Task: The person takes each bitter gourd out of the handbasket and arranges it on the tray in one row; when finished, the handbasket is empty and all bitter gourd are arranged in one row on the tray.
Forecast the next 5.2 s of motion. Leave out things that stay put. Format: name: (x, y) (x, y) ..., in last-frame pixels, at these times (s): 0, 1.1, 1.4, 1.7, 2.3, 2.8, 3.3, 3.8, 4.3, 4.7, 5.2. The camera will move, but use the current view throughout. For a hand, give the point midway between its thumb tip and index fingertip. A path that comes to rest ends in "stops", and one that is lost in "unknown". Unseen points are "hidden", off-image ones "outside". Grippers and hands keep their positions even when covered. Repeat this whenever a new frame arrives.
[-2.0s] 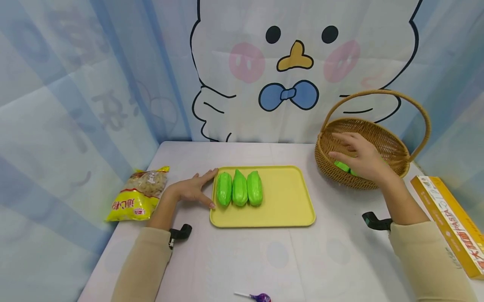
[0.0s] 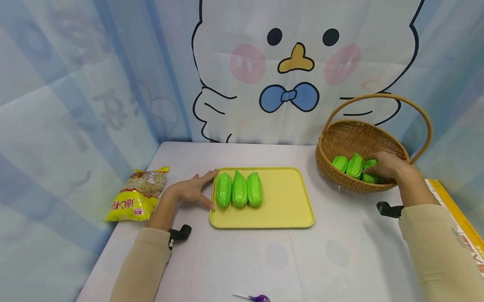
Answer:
green bitter gourd: (371, 171) (368, 171) (370, 166) (371, 162) (359, 143) (338, 140) (312, 147) (292, 158) (280, 168) (274, 177) (272, 184)

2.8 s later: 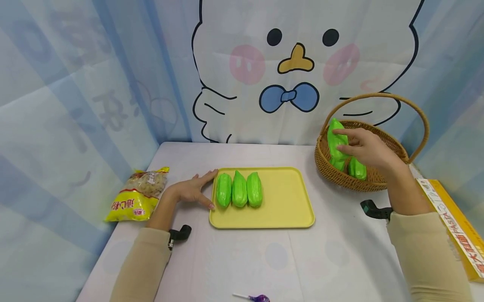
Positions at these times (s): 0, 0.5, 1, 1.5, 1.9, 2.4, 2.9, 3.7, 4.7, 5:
green bitter gourd: (337, 140) (311, 147) (292, 158) (280, 168) (274, 178) (271, 184) (269, 185) stops
right hand: (333, 139) (310, 147) (292, 158) (280, 167) (273, 175) (269, 181) (270, 181) (268, 185) (272, 174) (281, 160)

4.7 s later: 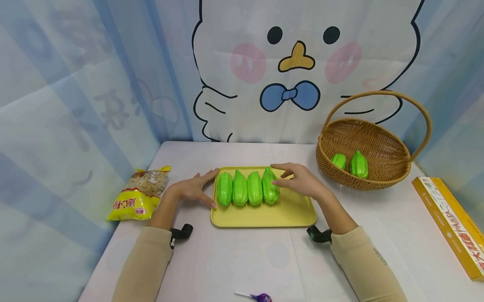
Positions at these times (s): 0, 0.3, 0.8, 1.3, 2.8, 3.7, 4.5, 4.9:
green bitter gourd: (359, 165) (359, 165) (359, 165) (359, 165) (359, 165) (358, 166) (360, 149) (354, 140)
right hand: (273, 173) (282, 159) (305, 142) (328, 134) (350, 148) (354, 159) (355, 144) (350, 134)

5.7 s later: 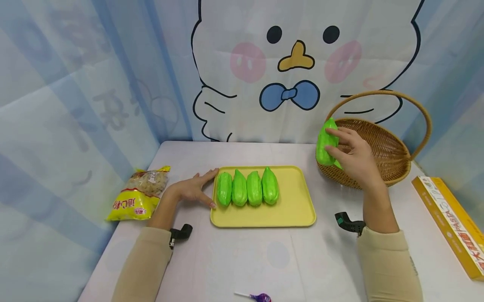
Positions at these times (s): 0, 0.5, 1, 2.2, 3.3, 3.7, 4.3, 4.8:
green bitter gourd: (327, 143) (298, 158) (291, 172) (286, 184) stops
right hand: (326, 139) (298, 154) (286, 168) (282, 176) (282, 177) (285, 170) (313, 144) (335, 132)

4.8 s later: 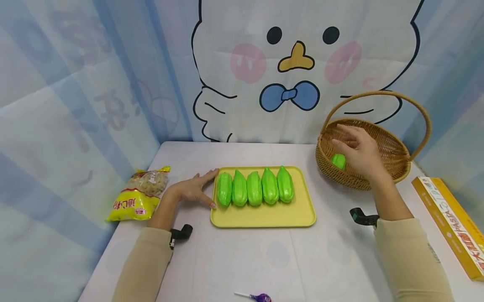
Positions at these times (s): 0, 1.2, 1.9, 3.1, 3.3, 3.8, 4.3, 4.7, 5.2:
green bitter gourd: (338, 162) (338, 162) (337, 165) (343, 151) (346, 145) (339, 137) (317, 149) (305, 164) (302, 180)
right hand: (335, 133) (341, 143) (336, 156) (340, 144) (342, 138) (340, 131) (318, 144) (304, 159) (298, 172)

